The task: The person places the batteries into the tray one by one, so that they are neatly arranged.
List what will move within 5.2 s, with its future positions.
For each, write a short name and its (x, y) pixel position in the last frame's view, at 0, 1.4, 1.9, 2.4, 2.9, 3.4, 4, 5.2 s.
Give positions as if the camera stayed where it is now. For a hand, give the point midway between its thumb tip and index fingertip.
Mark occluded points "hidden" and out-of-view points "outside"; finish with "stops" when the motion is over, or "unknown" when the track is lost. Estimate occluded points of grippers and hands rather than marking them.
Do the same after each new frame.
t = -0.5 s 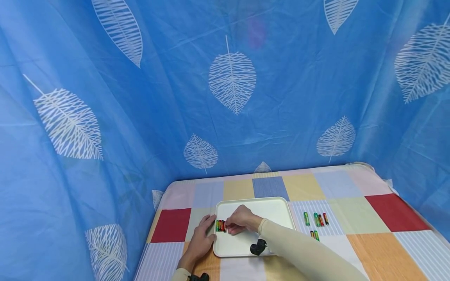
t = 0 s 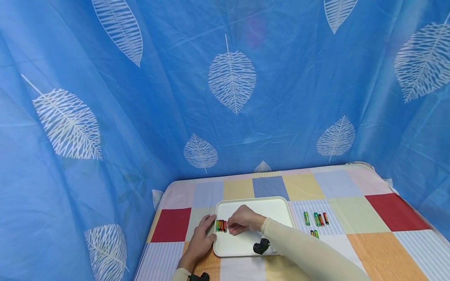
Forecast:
right hand: (228, 228) (274, 223) (299, 222) (320, 228) (323, 236) (319, 236) (321, 237) (322, 234)

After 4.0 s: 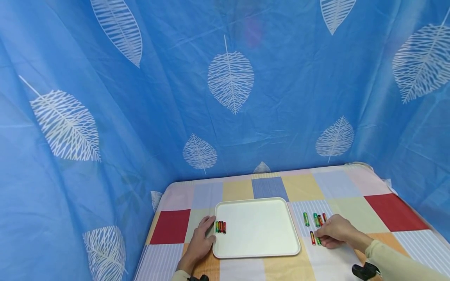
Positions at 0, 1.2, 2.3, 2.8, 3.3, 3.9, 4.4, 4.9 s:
green battery: (318, 238) (320, 236) (288, 224) (265, 222) (246, 223) (231, 228) stops
right hand: (320, 238) (322, 235) (288, 222) (266, 220) (247, 222) (232, 228) stops

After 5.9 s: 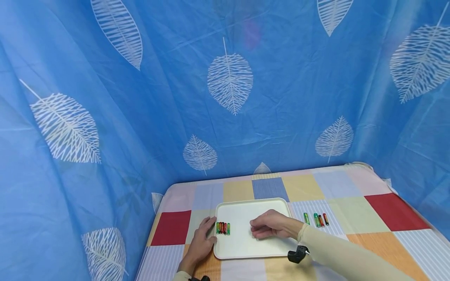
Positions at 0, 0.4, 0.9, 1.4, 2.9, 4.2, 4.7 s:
red and orange battery: (312, 236) (312, 236) (312, 236) (312, 236) (314, 239) (311, 228) (294, 226)
right hand: (252, 227) (266, 225) (290, 223) (315, 227) (317, 239) (313, 226) (296, 224)

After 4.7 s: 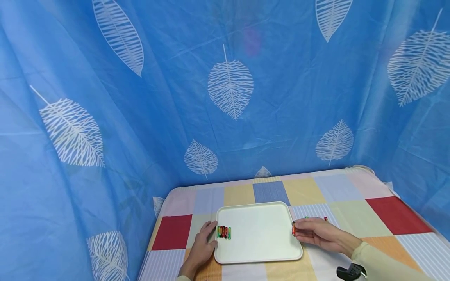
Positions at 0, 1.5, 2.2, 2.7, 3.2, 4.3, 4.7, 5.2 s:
red and orange battery: (294, 229) (239, 231) (231, 232) stops
right hand: (296, 226) (240, 232) (234, 232) (234, 232) (240, 231) (280, 221) (299, 216) (321, 212)

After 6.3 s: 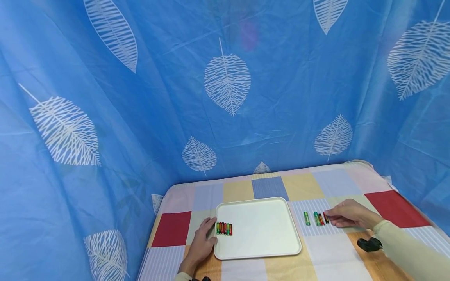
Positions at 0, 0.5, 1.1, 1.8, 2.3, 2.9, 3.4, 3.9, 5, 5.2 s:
red and black battery: (326, 219) (328, 219) (325, 214) (286, 210) (257, 220) (238, 230) (233, 230) stops
right hand: (329, 217) (330, 218) (326, 212) (287, 210) (257, 220) (238, 230) (235, 230) (239, 229) (276, 218) (284, 215)

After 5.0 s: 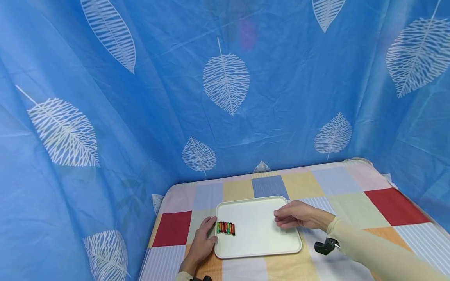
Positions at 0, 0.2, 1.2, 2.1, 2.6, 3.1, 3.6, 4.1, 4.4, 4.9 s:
red and black battery: (321, 218) (321, 218) (321, 218) (322, 218) (324, 218) (325, 217) (315, 208) (278, 216) (250, 222) (228, 226)
right hand: (276, 217) (284, 214) (325, 209) (326, 218) (327, 217) (327, 218) (316, 210) (279, 218) (252, 224) (228, 228)

